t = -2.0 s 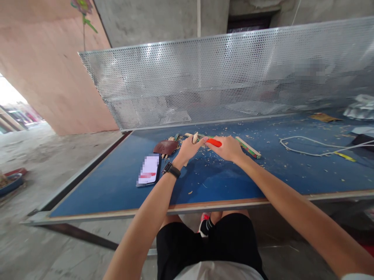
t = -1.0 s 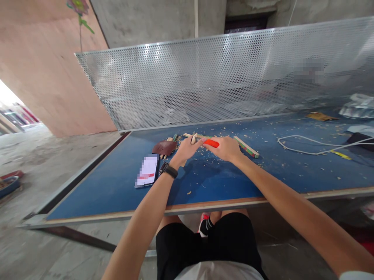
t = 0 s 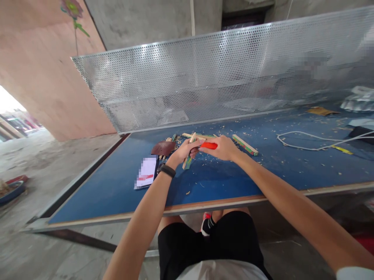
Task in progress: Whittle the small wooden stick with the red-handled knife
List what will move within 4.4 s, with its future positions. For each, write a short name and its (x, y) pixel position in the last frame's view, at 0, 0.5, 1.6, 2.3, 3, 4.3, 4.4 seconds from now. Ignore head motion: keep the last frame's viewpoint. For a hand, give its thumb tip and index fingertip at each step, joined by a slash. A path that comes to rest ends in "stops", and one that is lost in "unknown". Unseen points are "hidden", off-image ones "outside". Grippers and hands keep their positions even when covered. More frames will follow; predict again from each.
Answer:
left hand: (206, 140)/(196, 148) (202, 134)/(193, 144) (202, 134)/(196, 140) (200, 131)/(196, 142) (198, 130)/(193, 139) stops
right hand: (200, 149)/(202, 145) (200, 144)/(205, 144) (201, 140)/(199, 145) stops

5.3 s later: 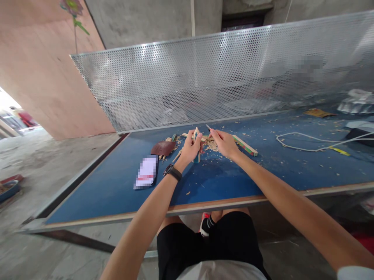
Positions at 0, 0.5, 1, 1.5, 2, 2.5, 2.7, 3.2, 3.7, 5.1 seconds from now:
red-handled knife: (214, 134) (210, 136) (210, 139) (211, 140) (211, 141) stops
left hand: (205, 133)/(201, 135) (200, 133)/(197, 137) (205, 138)/(199, 145) (205, 135)/(197, 147) stops
right hand: (211, 130)/(211, 141) (210, 132)/(210, 145) (208, 136)/(215, 148) (206, 138)/(210, 147) (207, 138)/(218, 148) (207, 137)/(209, 150) (207, 137)/(210, 151) (208, 136)/(210, 152) (208, 138)/(212, 149) (206, 136)/(209, 151)

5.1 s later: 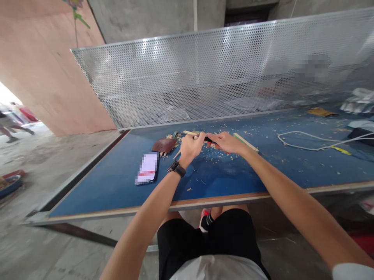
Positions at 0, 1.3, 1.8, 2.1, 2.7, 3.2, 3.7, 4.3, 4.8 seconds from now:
red-handled knife: (211, 140) (216, 133) (211, 136) (210, 137) stops
left hand: (202, 133)/(198, 146) (198, 132)/(194, 137) (206, 133)/(200, 134) (203, 131)/(200, 135) (200, 126)/(198, 135) (201, 126)/(199, 135) (198, 125)/(194, 136) (203, 127)/(198, 135) (203, 127)/(196, 137)
right hand: (207, 134)/(209, 149) (209, 132)/(212, 140) (206, 135)/(208, 139) (204, 137)/(205, 141) (203, 136)/(202, 141) (202, 137)/(202, 138) (201, 137)/(202, 136) (202, 135)/(202, 144) (202, 136)/(199, 138)

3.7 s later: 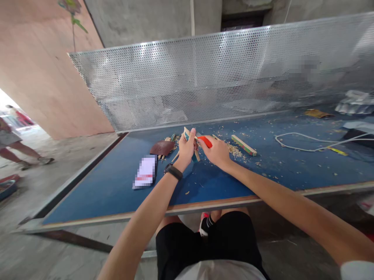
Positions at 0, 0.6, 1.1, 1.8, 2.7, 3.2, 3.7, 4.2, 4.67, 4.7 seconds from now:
red-handled knife: (205, 140) (207, 141) (207, 140) (211, 139) (212, 138) stops
left hand: (196, 128)/(192, 139) (201, 130)/(196, 138) (201, 130)/(195, 140) (206, 134)/(198, 139) (205, 134)/(198, 144) (207, 137)/(198, 143) (205, 138)/(198, 144) (203, 135)/(198, 142) (208, 137)/(200, 142) (208, 137)/(200, 142)
right hand: (200, 139)/(201, 139) (200, 138)/(200, 147) (201, 139)/(198, 141) (203, 140)/(204, 143) (205, 140)/(208, 141) (206, 141)/(208, 146) (205, 143)/(207, 142) (204, 141)/(208, 145) stops

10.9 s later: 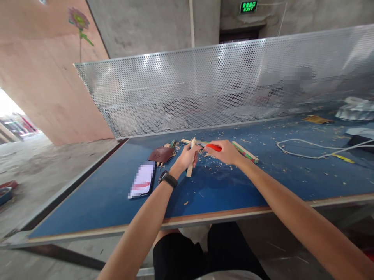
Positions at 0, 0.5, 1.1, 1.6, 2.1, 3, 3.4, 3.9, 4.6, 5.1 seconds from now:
right hand: (204, 148)/(210, 154) (206, 149)/(208, 152) (204, 150)/(207, 152) (206, 149)/(204, 147) (205, 148)/(205, 147) (204, 146)/(206, 146) (205, 149)/(204, 150) (205, 146)/(207, 147) (207, 149)/(207, 151) (205, 149)/(205, 147)

